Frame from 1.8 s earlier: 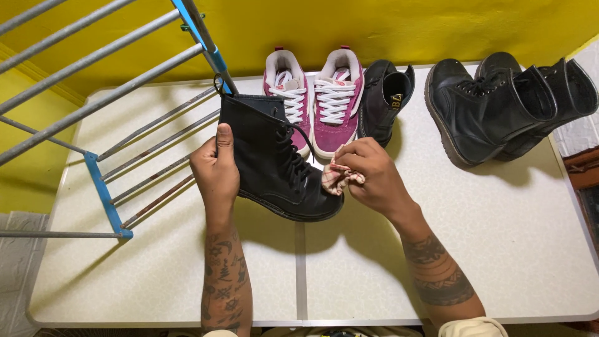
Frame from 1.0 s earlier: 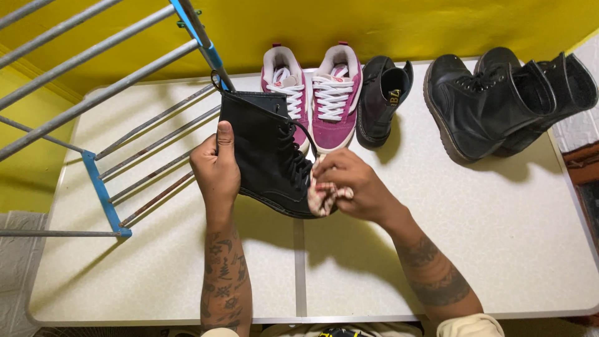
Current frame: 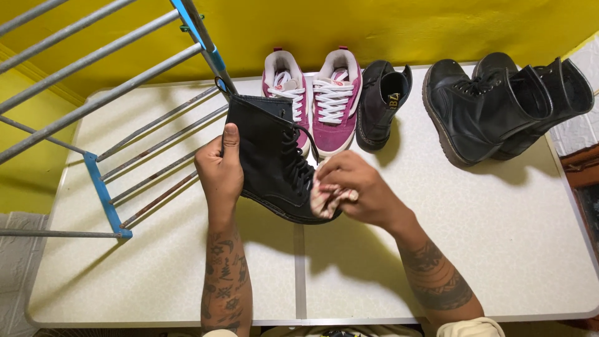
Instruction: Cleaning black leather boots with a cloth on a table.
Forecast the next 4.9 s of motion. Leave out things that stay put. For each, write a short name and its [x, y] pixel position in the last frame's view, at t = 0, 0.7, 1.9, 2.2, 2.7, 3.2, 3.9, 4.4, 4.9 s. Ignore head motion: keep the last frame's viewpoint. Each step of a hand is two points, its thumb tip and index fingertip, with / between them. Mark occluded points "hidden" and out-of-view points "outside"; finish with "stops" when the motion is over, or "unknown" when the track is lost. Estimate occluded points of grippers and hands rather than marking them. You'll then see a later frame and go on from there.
red and white checked cloth: [327, 197] [327, 194] [329, 194] [334, 184] [334, 183] [335, 179] [348, 175] [347, 177] [341, 184]
right hand: [334, 196]/[323, 187] [331, 193]/[323, 185] [335, 192]/[323, 183] [341, 183]/[328, 174] [340, 183]/[331, 172] [340, 178]/[333, 167] [360, 174]/[345, 162] [358, 177]/[340, 165] [351, 184]/[331, 173]

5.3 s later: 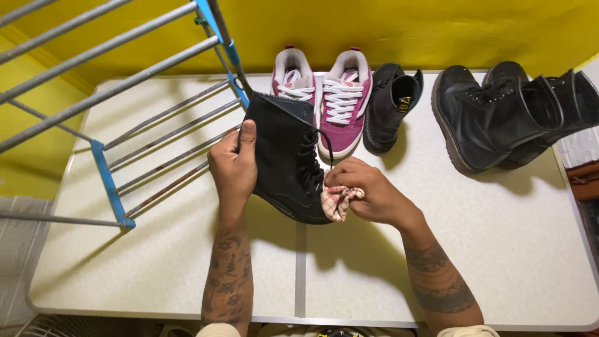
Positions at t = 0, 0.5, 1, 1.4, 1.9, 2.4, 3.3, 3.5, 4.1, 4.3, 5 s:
black leather lace-up boot: [284, 161] [285, 163] [283, 161] [284, 162] [305, 180] [313, 187] [324, 183] [316, 186] [314, 190] [327, 171] [329, 162]
red and white checked cloth: [338, 200] [335, 200] [334, 195] [342, 185] [334, 181] [334, 189] [353, 178] [337, 194] [338, 196] [331, 227] [332, 219]
left hand: [249, 121]/[246, 149] [252, 120]/[242, 156] [250, 119]/[241, 152] [247, 125]/[241, 153] [303, 135]/[283, 161] [321, 147]/[300, 171] [323, 153]/[311, 164] [322, 154]/[310, 163] [318, 159]/[313, 164] [318, 154]/[309, 163] [315, 149]/[306, 162]
right hand: [351, 197]/[331, 186] [342, 198]/[327, 189] [342, 193]/[328, 182] [349, 185]/[338, 172] [340, 186]/[328, 172] [328, 185]/[332, 166] [347, 162]/[354, 146] [335, 165]/[338, 150] [334, 165]/[339, 152] [312, 202]/[319, 183] [313, 204]/[320, 179]

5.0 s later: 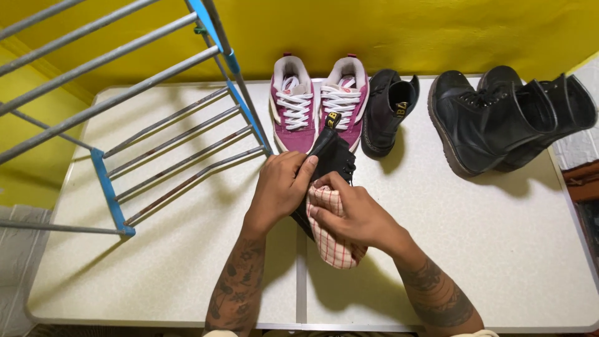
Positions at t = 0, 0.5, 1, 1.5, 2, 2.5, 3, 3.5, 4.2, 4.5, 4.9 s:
black leather lace-up boot: [328, 170] [329, 169] [318, 200] [314, 201] [324, 174] [311, 193] [317, 201] [323, 175] [323, 172] [318, 202] [324, 174]
red and white checked cloth: [330, 227] [331, 220] [340, 197] [338, 205] [330, 232] [330, 212] [341, 194] [326, 231] [326, 232] [346, 183] [330, 228]
left hand: [313, 158]/[304, 170] [318, 164]/[313, 171] [321, 169]/[311, 180] [318, 166]/[308, 177] [315, 165]/[311, 173] [318, 166]/[313, 170] [318, 169]/[305, 180] [315, 166]/[306, 177] [315, 164]/[305, 177] [321, 168]/[306, 183] [315, 163]/[307, 177]
right hand: [312, 212]/[319, 187] [321, 194]/[329, 179] [335, 171]/[343, 160] [328, 185]/[332, 172] [310, 211]/[316, 193] [321, 182]/[330, 168] [336, 172]/[343, 157] [307, 212]/[315, 196] [307, 216]/[315, 197] [347, 160]/[355, 147] [314, 212]/[321, 193]

